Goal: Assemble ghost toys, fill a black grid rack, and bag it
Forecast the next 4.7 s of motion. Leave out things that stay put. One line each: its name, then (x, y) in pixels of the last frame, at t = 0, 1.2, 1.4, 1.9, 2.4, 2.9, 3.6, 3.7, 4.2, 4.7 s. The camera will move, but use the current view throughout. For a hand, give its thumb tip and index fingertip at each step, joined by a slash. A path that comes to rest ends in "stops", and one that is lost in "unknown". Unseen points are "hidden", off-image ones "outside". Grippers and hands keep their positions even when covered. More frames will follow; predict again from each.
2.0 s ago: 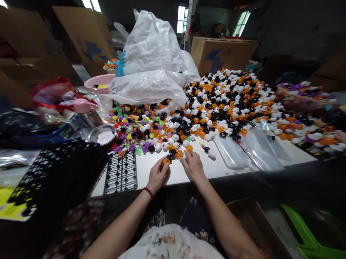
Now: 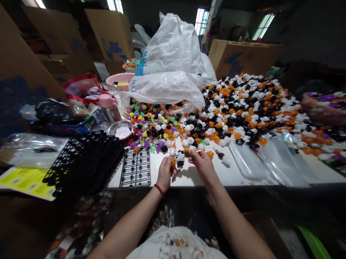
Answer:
right hand: (193, 150)/(193, 151) (180, 149)/(176, 145) (213, 146)/(212, 140) (181, 142)/(179, 137) (200, 140)/(201, 133) (174, 142)/(172, 138) (165, 137)/(164, 136) (170, 138)/(170, 133) (188, 164)/(185, 161) (187, 166)/(184, 164)

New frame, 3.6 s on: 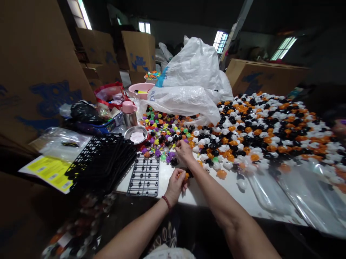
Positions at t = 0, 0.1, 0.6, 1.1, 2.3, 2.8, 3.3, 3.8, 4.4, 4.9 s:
orange pumpkin toy head: (187, 176) (185, 175) (186, 174) (188, 178) (194, 190) hidden hidden hidden hidden hidden
black toy head: (191, 174) (191, 174) (191, 174) (191, 174) (191, 174) (193, 168) (187, 171) (181, 175) (178, 176) (176, 175)
left hand: (184, 171)/(184, 175) (183, 170)/(183, 174) (184, 170)/(184, 175) (188, 173)/(187, 178) (193, 177)/(189, 189) (193, 174)/(194, 166) unknown
right hand: (177, 147)/(176, 145) (183, 149)/(182, 144) (200, 180)/(196, 176) (198, 182)/(195, 179) (200, 192)/(199, 191) (234, 168)/(233, 164) (200, 148)/(200, 144) (217, 168)/(212, 165) (177, 156)/(175, 155) (181, 154)/(181, 155)

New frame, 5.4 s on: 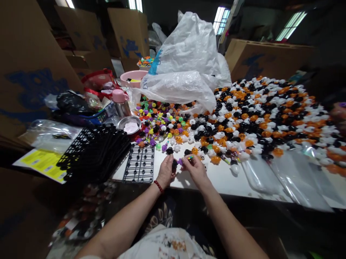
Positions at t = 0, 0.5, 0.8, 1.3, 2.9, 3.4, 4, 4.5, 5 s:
black toy head: (170, 151) (170, 151) (170, 151) hidden (172, 163) (200, 162) (238, 161) stops
purple toy body with stem: (181, 162) (182, 163) (181, 163) (218, 147) (225, 146) (225, 146) (225, 146) hidden hidden
purple toy body with stem: (164, 147) (164, 147) (164, 147) (164, 147) (179, 166) (191, 159) (230, 160) stops
purple toy body with stem: hidden hidden hidden hidden hidden hidden (152, 141) (232, 174) (231, 162)
right hand: (182, 158)/(184, 159) (182, 160)/(184, 162) (180, 161)/(182, 162) (221, 148)/(222, 147) (185, 170)/(180, 167) (195, 162)/(191, 159) (158, 151)/(154, 140) (223, 170)/(228, 164) (232, 168)/(231, 159)

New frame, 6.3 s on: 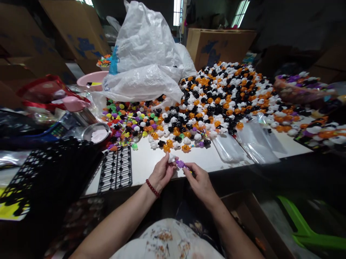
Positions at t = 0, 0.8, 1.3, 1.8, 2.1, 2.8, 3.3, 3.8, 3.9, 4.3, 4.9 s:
white ghost toy head: (173, 160) (178, 162) (176, 165) (185, 162) (189, 161) stops
purple toy body with stem: (180, 164) (181, 166) (180, 166) (192, 163) (197, 162) stops
orange pumpkin toy head: (167, 148) (167, 148) (167, 148) (166, 145) (158, 151) (132, 168) (148, 167) (158, 168) (157, 168) (158, 171) (157, 162)
green toy body with stem: (135, 146) (135, 146) (135, 146) (135, 146) (135, 146) (146, 150) (163, 162) (166, 167) (166, 167) (164, 171) (162, 160)
left hand: (170, 152)/(172, 155) (174, 157)/(177, 159) (176, 160)/(177, 163) (171, 154)/(170, 148) (165, 155)/(166, 154) (141, 166)/(140, 163) (149, 162)/(150, 163) (155, 163)/(157, 165) (155, 163)/(158, 166) (156, 164)/(157, 169) (155, 156)/(157, 162)
right hand: (185, 168)/(182, 165) (184, 169)/(181, 169) (181, 168)/(179, 173) (186, 151)/(187, 145) (163, 145)/(161, 142) (142, 152)/(143, 147) (165, 161)/(166, 159) (166, 168)/(168, 165) (166, 169)/(169, 166) (162, 172)/(165, 170) (169, 160)/(169, 161)

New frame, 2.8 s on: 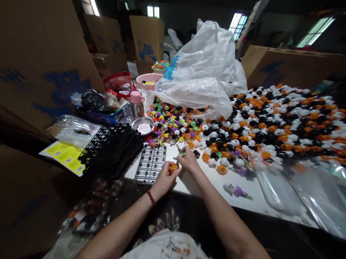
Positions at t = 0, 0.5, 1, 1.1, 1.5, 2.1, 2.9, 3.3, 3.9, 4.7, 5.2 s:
orange pumpkin toy head: (173, 168) (189, 175) (198, 180) (198, 180) (196, 182) (194, 172) (208, 177) stops
green toy body with stem: (182, 154) (202, 175) (204, 181) (203, 181) (199, 184) (198, 172) (215, 180) stops
white ghost toy head: hidden hidden hidden hidden hidden hidden (184, 152) (149, 160) (158, 161) (174, 170) (201, 167)
orange toy body with stem: hidden hidden hidden hidden hidden hidden (153, 145) (153, 145) (168, 163) (179, 171) (204, 162)
left hand: (181, 170)/(177, 166) (191, 170)/(189, 170) (199, 174)/(197, 176) (199, 174)/(197, 177) (198, 174)/(195, 180) (197, 165)/(194, 172) (180, 159)/(176, 156) (154, 155)/(152, 159) (156, 154)/(158, 160) (172, 161)/(173, 168) (180, 159)/(180, 163)
right hand: (179, 155)/(180, 151) (209, 176)/(207, 174) (210, 184)/(209, 181) (209, 184)/(209, 182) (203, 185)/(202, 184) (210, 176)/(207, 176) (182, 156)/(180, 149) (159, 146)/(158, 143) (173, 166)/(169, 163) (182, 173)/(178, 172) (206, 165)/(204, 161)

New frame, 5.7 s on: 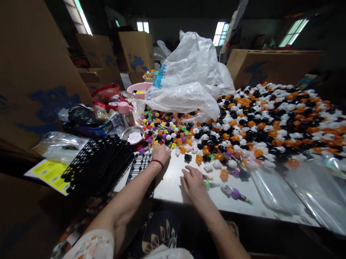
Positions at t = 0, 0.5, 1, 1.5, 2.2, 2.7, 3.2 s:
white toy body with stem: hidden (185, 169) (199, 175) (192, 178) (196, 182) stops
black toy head: (188, 158) (188, 158) (187, 163) (185, 170) (192, 177) (190, 178) (191, 182)
left hand: (169, 150)/(166, 150) (184, 169)/(182, 173) (195, 160)/(193, 154) (186, 161)/(194, 170) (193, 168)/(194, 173) (191, 169)/(191, 175) (196, 176)/(194, 179)
right hand: (184, 176)/(181, 169) (191, 171)/(185, 163) (208, 174)/(204, 177) (195, 184)/(192, 183) (198, 185)/(196, 192) (196, 185)/(196, 197) (194, 185)/(194, 197)

